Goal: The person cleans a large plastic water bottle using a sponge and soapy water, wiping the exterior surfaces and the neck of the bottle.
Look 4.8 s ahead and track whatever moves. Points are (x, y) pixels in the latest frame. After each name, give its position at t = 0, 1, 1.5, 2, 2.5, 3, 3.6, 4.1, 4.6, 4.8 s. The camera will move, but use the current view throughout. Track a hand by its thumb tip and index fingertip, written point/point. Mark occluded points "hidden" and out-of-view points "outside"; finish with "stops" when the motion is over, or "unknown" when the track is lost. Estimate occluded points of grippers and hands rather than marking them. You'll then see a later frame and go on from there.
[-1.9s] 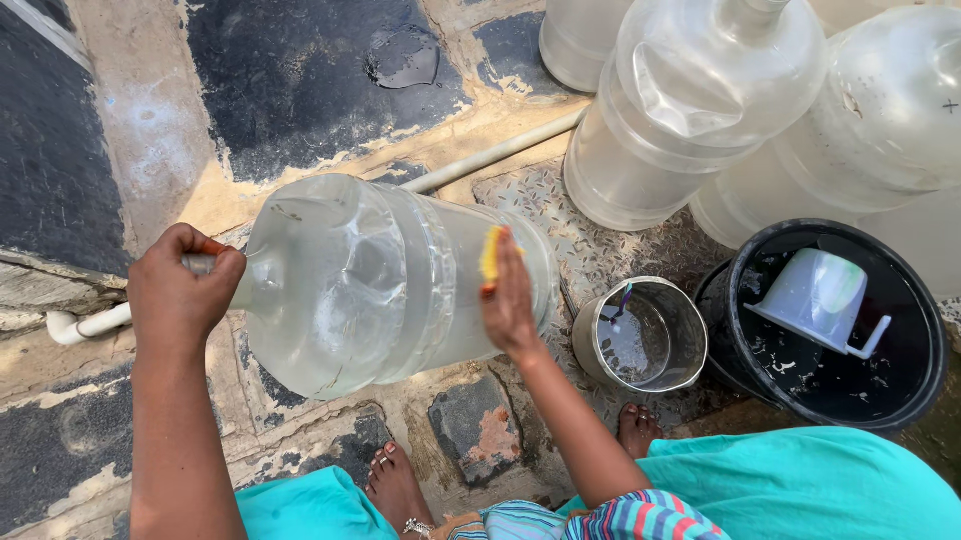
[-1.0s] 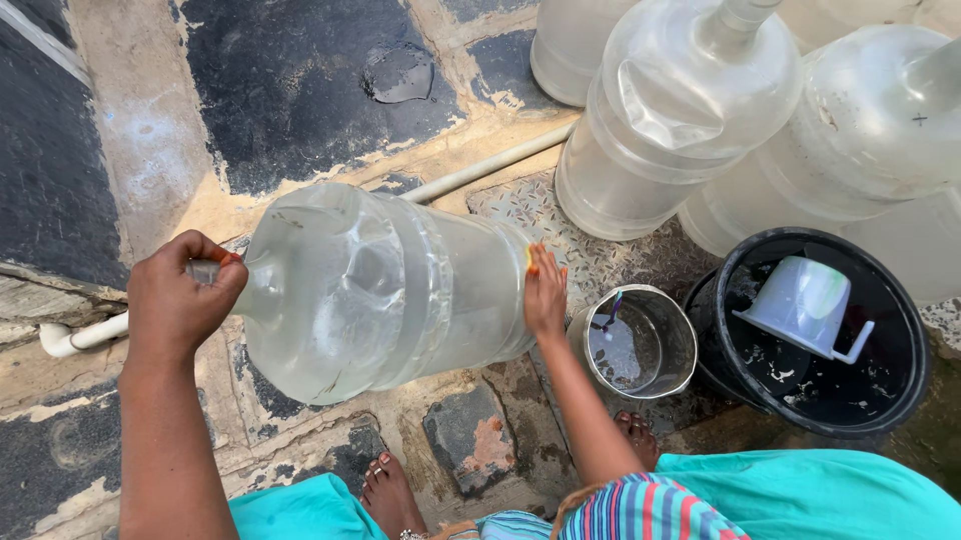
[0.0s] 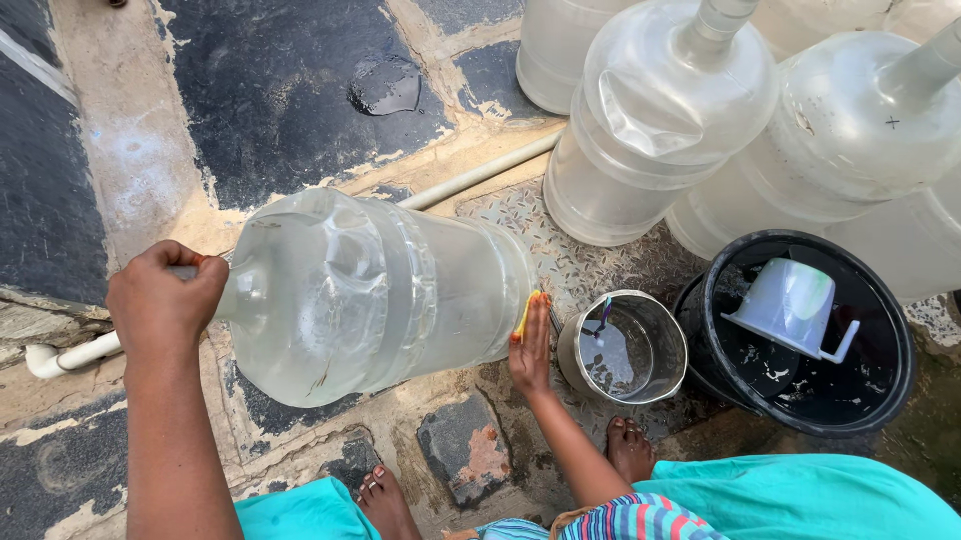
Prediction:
large clear plastic water bottle: (372, 294) (372, 303) (378, 303) (387, 302) (384, 309) (387, 299) (387, 301) (407, 304) (395, 307) (384, 292)
yellow sponge: (527, 312) (435, 288) (440, 257) (469, 254) (445, 275) (401, 379) (383, 374) (366, 302) (337, 317) (324, 324)
left hand: (210, 269)/(204, 274) (249, 283)/(200, 287) (264, 273)/(215, 278) (268, 267)/(225, 266) (273, 276)/(237, 267) (280, 262)/(238, 260) (287, 257)/(251, 256) (307, 238)/(274, 232) (288, 251)/(255, 249) (296, 261)/(249, 255)
right hand: (511, 317)/(534, 279) (444, 312)/(441, 262) (439, 282)/(448, 233) (466, 271)/(473, 225) (445, 296)/(454, 240) (367, 432)/(418, 352) (342, 448)/(359, 368) (322, 363)/(327, 300) (289, 373)/(273, 338) (323, 419)/(297, 343)

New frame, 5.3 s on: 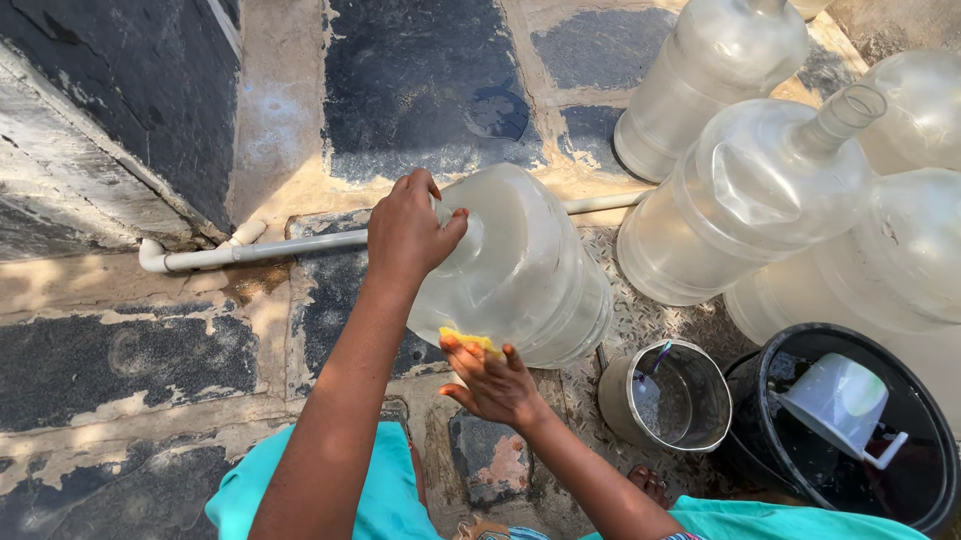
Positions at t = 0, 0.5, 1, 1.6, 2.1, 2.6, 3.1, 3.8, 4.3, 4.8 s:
large clear plastic water bottle: (508, 270) (512, 255) (502, 263) (496, 263) (482, 257) (483, 257) (460, 280) (486, 273) (489, 263) (485, 260)
yellow sponge: (470, 343) (516, 337) (605, 293) (598, 312) (547, 287) (590, 339) (581, 296) (560, 251) (559, 264) (490, 328)
left hand: (463, 214)/(432, 198) (458, 198)/(428, 183) (447, 215)/(420, 199) (423, 221)/(394, 207) (393, 210)/(369, 199) (391, 210)/(365, 199) (361, 219)/(326, 216) (413, 228)/(385, 204) (423, 219)/(392, 201) (415, 205)/(385, 195)
right hand: (438, 388)/(443, 337) (468, 393)/(523, 330) (610, 299)/(608, 274) (592, 321)/(604, 293) (543, 340)/(551, 282) (636, 321)/(585, 313) (587, 298)/(590, 283) (572, 261)/(559, 236) (571, 273)/(566, 240) (463, 361)/(507, 313)

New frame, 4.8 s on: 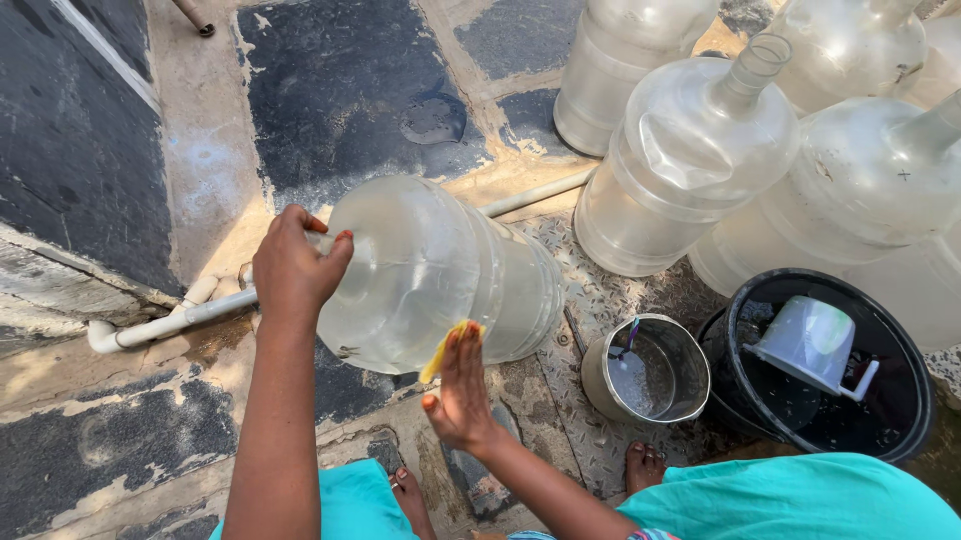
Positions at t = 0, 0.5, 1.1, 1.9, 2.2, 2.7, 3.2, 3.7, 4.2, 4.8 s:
large clear plastic water bottle: (432, 279) (431, 273) (430, 282) (414, 281) (409, 280) (417, 292) (411, 296) (423, 286) (427, 280) (431, 280)
yellow sponge: (444, 349) (446, 321) (541, 279) (541, 274) (512, 278) (485, 288) (452, 300) (540, 277) (470, 269) (463, 339)
left hand: (348, 240)/(314, 236) (344, 233)/(313, 231) (337, 249)/(309, 246) (302, 253)/(276, 254) (293, 252)/(266, 254) (288, 259)/(259, 267) (282, 264)/(255, 270) (326, 267)/(284, 250) (330, 255)/(292, 249) (328, 252)/(291, 249)
right hand: (424, 389)/(459, 331) (420, 381)/(449, 306) (544, 277)/(548, 247) (549, 289)/(547, 258) (501, 313)/(515, 271) (604, 298)/(542, 296) (466, 376)/(459, 303) (518, 316)/(537, 272) (463, 328)/(471, 261) (430, 405)/(464, 327)

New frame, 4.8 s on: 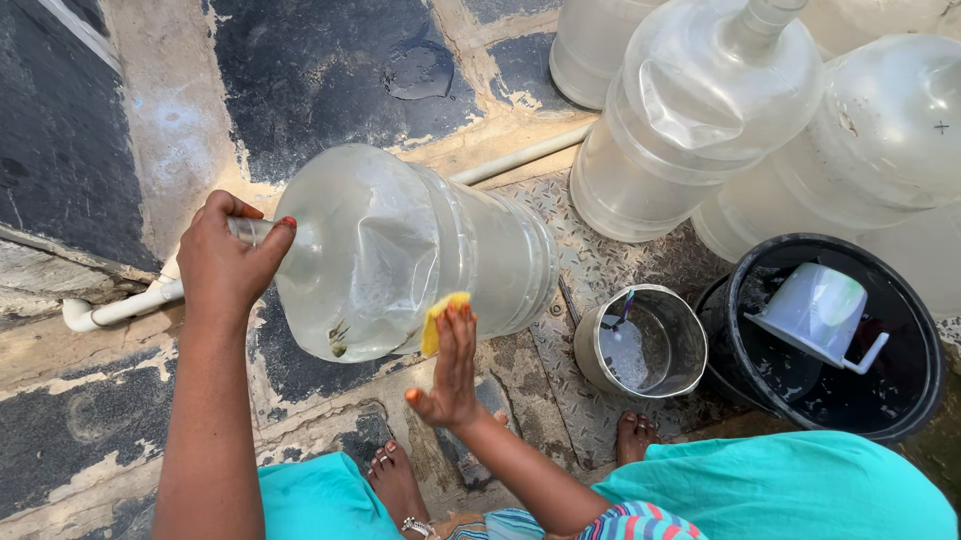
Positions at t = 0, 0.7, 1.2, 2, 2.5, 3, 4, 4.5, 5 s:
large clear plastic water bottle: (408, 255) (408, 258) (405, 268) (371, 302) (368, 309) (347, 299) stops
yellow sponge: (441, 320) (466, 263) (508, 246) (539, 284) (507, 274) (471, 318) (490, 289) (492, 295) (485, 280)
left hand: (291, 228)/(251, 225) (292, 232)/(258, 229) (283, 240)/(250, 234) (201, 284)/(155, 290) (329, 232)/(292, 215) (434, 255)/(429, 230) (431, 255)/(427, 233) (433, 257)/(427, 235) (434, 249)/(428, 226)
right hand: (407, 391)/(444, 306) (452, 321)/(477, 248) (511, 273)/(512, 230) (553, 264)/(529, 260) (472, 303)/(517, 257) (449, 362)/(469, 312) (499, 283)/(481, 286) (530, 296)/(495, 290) (482, 327)/(489, 276)

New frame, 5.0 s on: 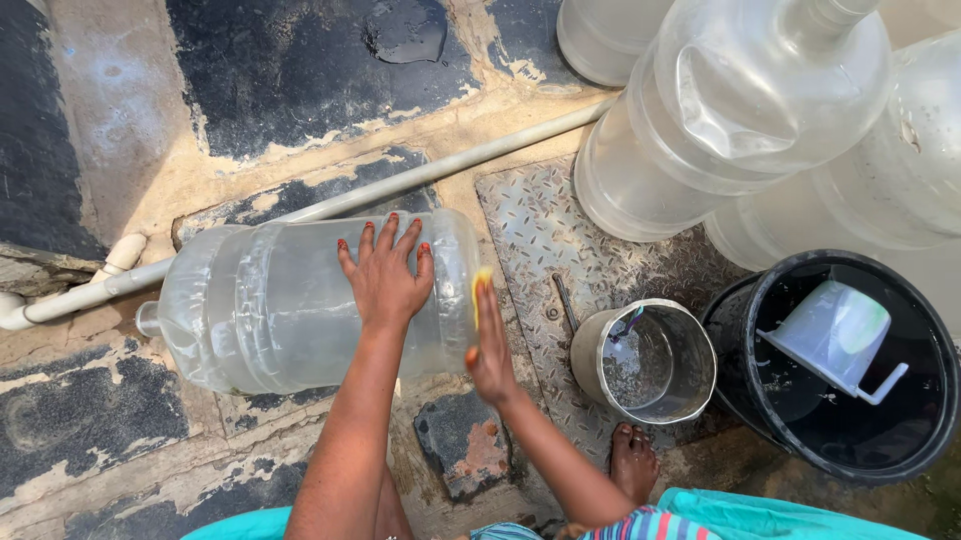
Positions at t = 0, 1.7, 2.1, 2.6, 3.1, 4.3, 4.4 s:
large clear plastic water bottle: (318, 303) (328, 336) (325, 346) (375, 333) (393, 324) (380, 306) (392, 306)
yellow sponge: (480, 291) (440, 258) (445, 277) (484, 230) (323, 308) (547, 277) (554, 265)
right hand: (476, 348)/(484, 285) (419, 300)/(432, 249) (410, 333)/(437, 267) (448, 258)/(481, 207) (329, 363)/(328, 305) (505, 265)/(532, 243) (516, 250)/(542, 243)

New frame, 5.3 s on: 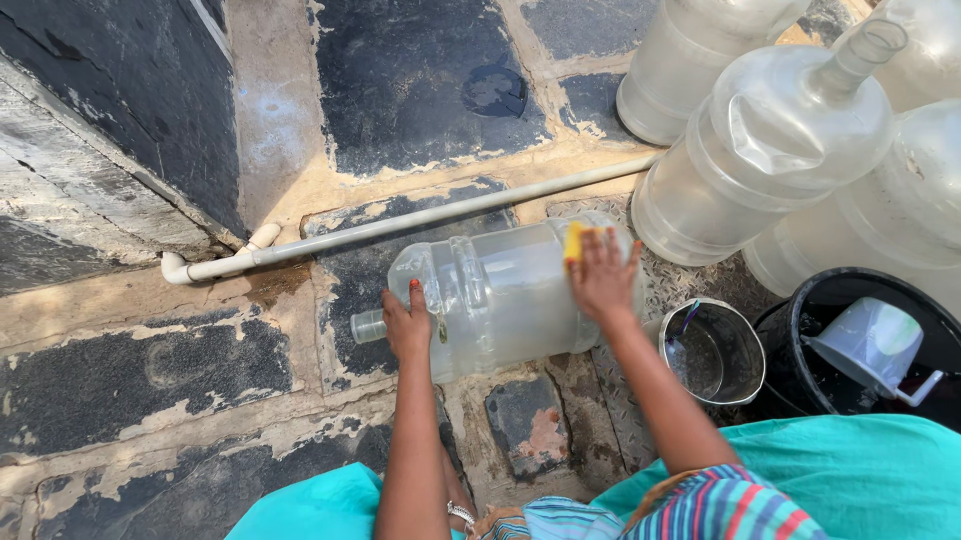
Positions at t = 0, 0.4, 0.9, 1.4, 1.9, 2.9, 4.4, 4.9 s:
large clear plastic water bottle: (508, 295) (511, 294) (509, 292) (513, 292) (514, 287) (506, 275) (514, 281) (515, 280)
yellow sponge: (577, 241) (445, 266) (620, 264) (440, 251) (506, 347) (640, 263) (522, 260) (643, 260)
left hand: (416, 276)/(377, 283) (419, 273)/(379, 280) (412, 271)/(382, 279) (414, 271)/(385, 268) (410, 264)/(393, 256) (376, 283)/(381, 271) (424, 256)/(402, 249) (407, 254)/(395, 240)
right hand: (566, 257)/(582, 226) (433, 296)/(451, 257) (597, 279)/(626, 242) (428, 264)/(441, 237) (507, 397)/(482, 355) (621, 260)/(649, 247) (486, 296)/(520, 251) (606, 281)/(648, 251)

